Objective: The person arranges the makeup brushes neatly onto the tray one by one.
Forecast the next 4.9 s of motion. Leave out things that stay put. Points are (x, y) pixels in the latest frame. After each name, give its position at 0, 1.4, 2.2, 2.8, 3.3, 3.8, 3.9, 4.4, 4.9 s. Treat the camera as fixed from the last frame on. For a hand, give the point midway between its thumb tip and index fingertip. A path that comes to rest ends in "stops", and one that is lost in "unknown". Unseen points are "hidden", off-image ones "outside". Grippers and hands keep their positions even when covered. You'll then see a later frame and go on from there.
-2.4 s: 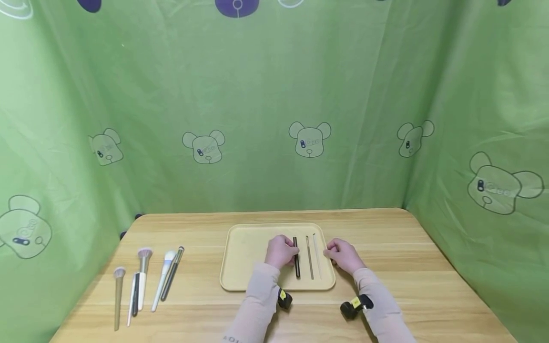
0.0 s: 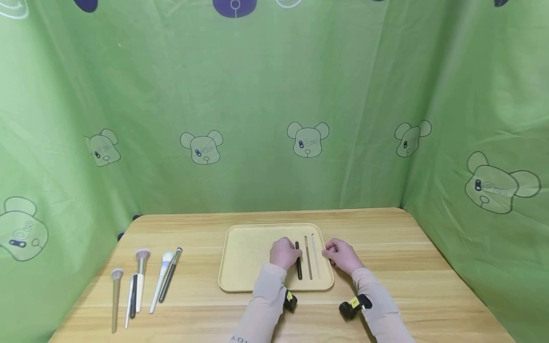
left hand: (310, 252) (281, 245) (248, 243) (222, 249) (199, 252) (189, 259) (188, 262) stops

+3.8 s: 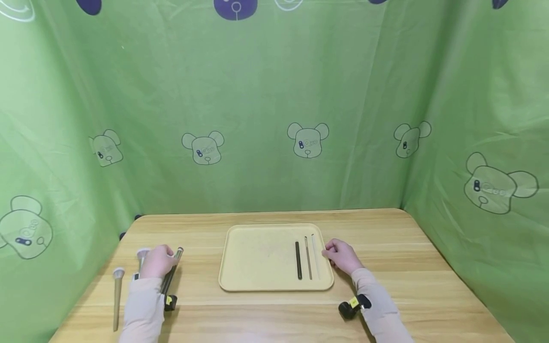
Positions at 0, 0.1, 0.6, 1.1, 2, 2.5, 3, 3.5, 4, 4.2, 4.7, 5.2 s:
dark makeup brush with metallic ferrule: (172, 273) (172, 274) (173, 267) (178, 264) (181, 259) (183, 257) (187, 256) (197, 254) (219, 249) (227, 247) (249, 246) (265, 249)
left hand: (190, 258) (189, 261) (189, 263) (191, 264) (196, 260) (200, 254) (207, 247) (217, 244) (239, 238) (248, 237) (267, 236) (281, 238)

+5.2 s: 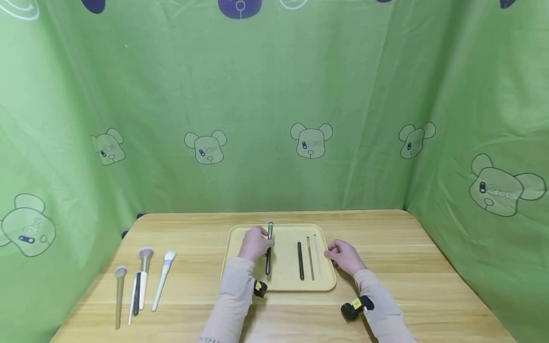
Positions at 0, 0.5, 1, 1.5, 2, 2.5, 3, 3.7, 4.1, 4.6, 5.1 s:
dark makeup brush with metallic ferrule: (269, 249) (279, 252) (286, 254) (289, 256) stops
left hand: (284, 238) (293, 242) (298, 245) (302, 247) stops

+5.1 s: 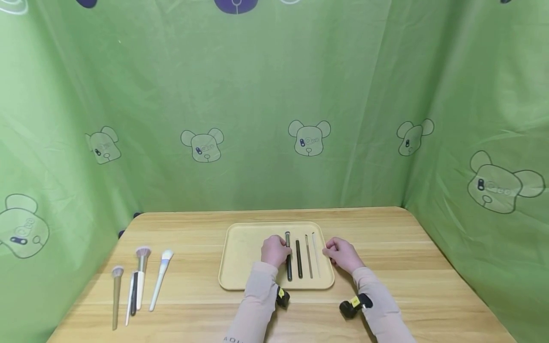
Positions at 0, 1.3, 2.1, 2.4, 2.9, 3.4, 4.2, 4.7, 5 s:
left hand: (302, 248) (303, 247) (302, 247) (302, 247) (298, 244) (288, 237) (251, 234) (220, 240) (202, 244)

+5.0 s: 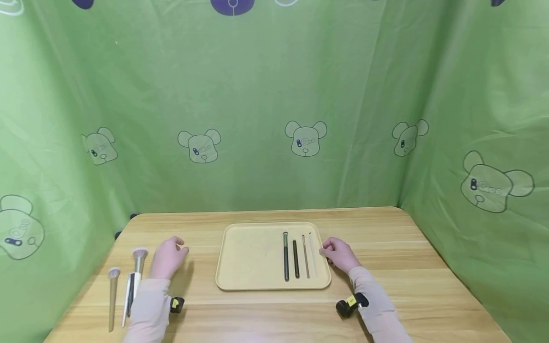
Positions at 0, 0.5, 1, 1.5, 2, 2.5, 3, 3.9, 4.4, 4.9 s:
white makeup brush with white bristles: (157, 280) (157, 280) (157, 280) (156, 281) (160, 276) (168, 265) (181, 256) (223, 246) (245, 244) (259, 245)
left hand: (199, 244) (180, 250) (177, 264) (176, 272) (178, 267) (186, 254) (197, 249) (239, 238) (260, 237) (274, 238)

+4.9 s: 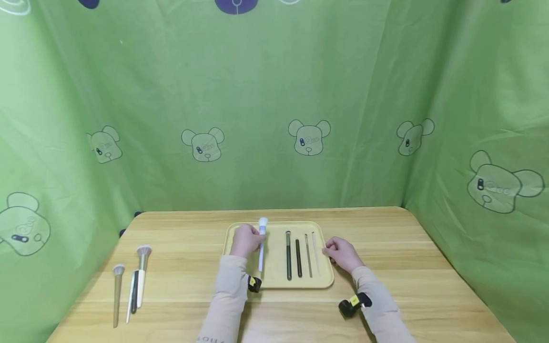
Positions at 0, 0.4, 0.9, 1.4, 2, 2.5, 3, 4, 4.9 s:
white makeup brush with white bristles: (262, 244) (269, 247) (275, 251) stops
left hand: (277, 237) (284, 239) (290, 244) (292, 248) (292, 249) (292, 249) (291, 249) (291, 248) (287, 241)

